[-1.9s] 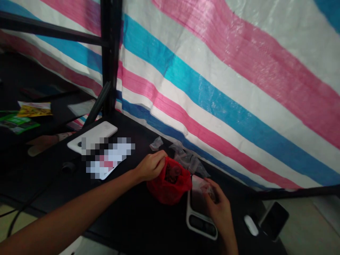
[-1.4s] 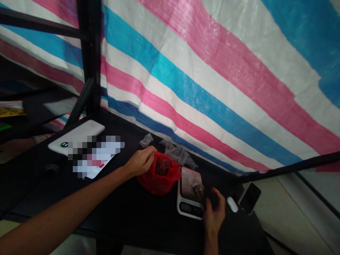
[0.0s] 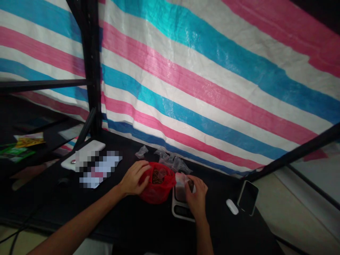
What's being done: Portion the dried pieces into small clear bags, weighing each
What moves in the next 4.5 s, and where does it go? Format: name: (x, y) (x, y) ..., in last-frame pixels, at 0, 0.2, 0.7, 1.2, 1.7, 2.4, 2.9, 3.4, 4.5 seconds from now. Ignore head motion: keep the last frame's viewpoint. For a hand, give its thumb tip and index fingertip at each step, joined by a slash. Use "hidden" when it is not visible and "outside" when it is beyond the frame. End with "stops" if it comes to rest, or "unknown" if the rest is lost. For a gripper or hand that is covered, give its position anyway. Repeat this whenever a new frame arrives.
small clear zip bag: (189, 184) (159, 178) (144, 165) (146, 166) (144, 166) (144, 167) (151, 172) (149, 169) (186, 191)
small clear scoop cup: hidden hidden (163, 175) hidden hidden (159, 170) (155, 169) (162, 170) (156, 176)
left hand: (147, 177)/(152, 169) (155, 186)/(159, 173) (144, 161)/(148, 164) (150, 172)/(149, 162) (147, 168)/(147, 161) (150, 164)/(151, 162) (155, 172)/(157, 163) (152, 167)/(155, 160) (144, 162)/(149, 156)
right hand: (184, 182)/(184, 177) (162, 177)/(161, 173) (163, 175)/(161, 171) (162, 175)/(155, 167) (161, 178)/(153, 163) (163, 169)/(162, 156) (160, 171)/(154, 163) (161, 170)/(161, 161) (195, 192)/(197, 186)

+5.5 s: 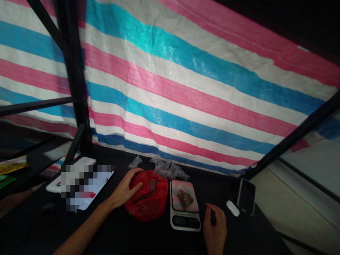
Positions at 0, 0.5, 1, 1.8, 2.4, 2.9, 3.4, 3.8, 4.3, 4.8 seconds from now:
small clear zip bag: (184, 198) (186, 193) (160, 187) (157, 190) (182, 187) (184, 195) (184, 195) (184, 195) (183, 186) (146, 175)
red plastic bag of dried pieces: (148, 196) (147, 195) (142, 197) (139, 195) (141, 197) stops
left hand: (141, 180)/(143, 170) (140, 179)/(140, 174) (136, 178)/(139, 172) (134, 171)/(136, 170) (132, 168)/(133, 166) (129, 167)/(132, 165) (130, 170)/(133, 166) (134, 172)/(136, 168) (131, 174)/(133, 171) (139, 175)/(141, 169)
right hand: (208, 206)/(206, 203) (183, 195)/(187, 185) (161, 190)/(157, 178) (153, 190)/(150, 180) (176, 186)/(177, 179) (201, 199)/(205, 192) (201, 201)/(203, 195) (196, 200)/(197, 194) (176, 184)/(179, 175) (143, 170)/(146, 161)

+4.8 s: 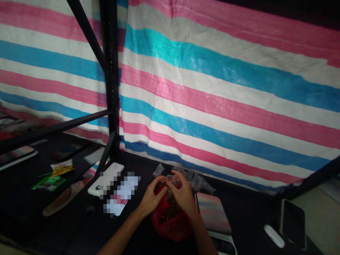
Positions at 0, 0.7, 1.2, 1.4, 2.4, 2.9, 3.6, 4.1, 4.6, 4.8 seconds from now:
small clear zip bag: (171, 186) (172, 190) (170, 192) (170, 194) (173, 190) (174, 179) hidden hidden hidden hidden
small clear zip bag: (158, 170) (158, 170) (158, 170) (158, 170) (158, 170) (156, 169) (161, 180) (163, 178) (163, 180) (163, 182)
left hand: (167, 186)/(167, 180) (169, 184)/(170, 183) (169, 183)/(169, 184) (170, 185)/(169, 186) (163, 180)/(163, 181) (153, 173)/(154, 168) (161, 175)/(163, 183) (164, 175)/(169, 174) (163, 172)/(170, 178) (165, 175)/(171, 181)
right hand: (169, 181)/(171, 171) (175, 182)/(176, 174) (176, 181)/(177, 176) (173, 184)/(174, 176) (177, 182)/(179, 178) (176, 177)/(178, 174) (168, 179)/(162, 178) (170, 175)/(169, 186) (171, 182)/(172, 194) (172, 178)/(171, 182)

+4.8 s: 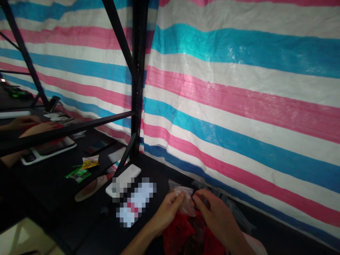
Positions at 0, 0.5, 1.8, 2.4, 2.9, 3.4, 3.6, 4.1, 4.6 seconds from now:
small clear zip bag: (183, 199) (188, 199) (163, 219) (173, 251) (176, 234) (169, 229) (171, 227) (176, 228) (188, 241)
small clear scoop cup: hidden hidden hidden outside (198, 245) (195, 234) (194, 234) (208, 239) (204, 241)
left hand: (186, 192)/(193, 200) (192, 205)/(193, 208) (171, 224)/(168, 227) outside/(175, 253) (184, 248)/(178, 244) (180, 240)/(175, 236) (182, 236)/(177, 233) (176, 236)/(179, 226) (185, 246)/(192, 227)
right hand: (194, 197)/(192, 201) (197, 195)/(199, 202) (212, 252)/(197, 232) outside/(194, 247) outside/(194, 247) (202, 246)/(189, 230) (200, 243)/(188, 230) (205, 245)/(197, 231) (206, 244)/(199, 227)

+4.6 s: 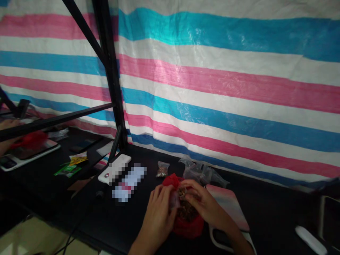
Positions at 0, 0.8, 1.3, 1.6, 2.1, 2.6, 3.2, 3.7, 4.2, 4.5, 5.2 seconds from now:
small clear zip bag: (174, 200) (176, 194) (177, 201) (178, 200) (173, 192) (165, 187) (167, 218) (162, 211) (162, 207) stops
small clear scoop cup: (184, 193) (185, 193) (183, 199) (184, 197) (195, 189) (197, 181) (190, 194) (190, 194) (185, 198) (180, 199) (175, 195)
left hand: (171, 203)/(176, 189) (172, 200)/(179, 186) (184, 200)/(184, 191) (184, 201)/(186, 192) (173, 192)/(170, 188) (169, 187)/(168, 187) (169, 211)/(164, 210) (171, 209)/(165, 206) (170, 205)/(165, 203) (171, 203)/(167, 203) (166, 202)/(166, 197)
right hand: (185, 195)/(180, 186) (185, 198)/(180, 188) (187, 197)/(179, 191) (186, 199)/(180, 193) (197, 191)/(190, 184) (203, 184)/(195, 176) (194, 197)/(184, 190) (195, 198)/(185, 193) (186, 201)/(177, 194) (182, 202)/(174, 195) (182, 199)/(175, 190)

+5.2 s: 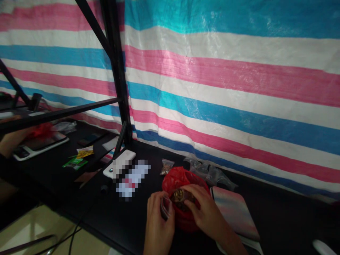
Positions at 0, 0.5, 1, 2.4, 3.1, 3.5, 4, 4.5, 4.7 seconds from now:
small clear zip bag: (165, 208) (169, 208) (171, 220) (168, 208) (163, 197) (168, 205) (167, 204) (151, 201) (157, 205)
small clear scoop cup: (180, 196) (177, 204) (188, 203) (184, 194) (185, 195) (180, 197) (183, 194) (189, 197) (188, 198)
left hand: (170, 203)/(170, 197) (175, 205)/(176, 199) (176, 213)/(170, 211) (174, 201)/(173, 197) (175, 193)/(171, 196) (175, 199)/(174, 194) (173, 199)/(172, 198) (160, 197)/(152, 188) (161, 204)/(154, 191)
right hand: (186, 200)/(180, 191) (188, 207)/(176, 198) (195, 207)/(184, 201) (189, 199)/(180, 192) (187, 201)/(182, 191) (184, 201)/(179, 192) (189, 199)/(181, 193) (193, 202)/(186, 195) (187, 202)/(182, 194)

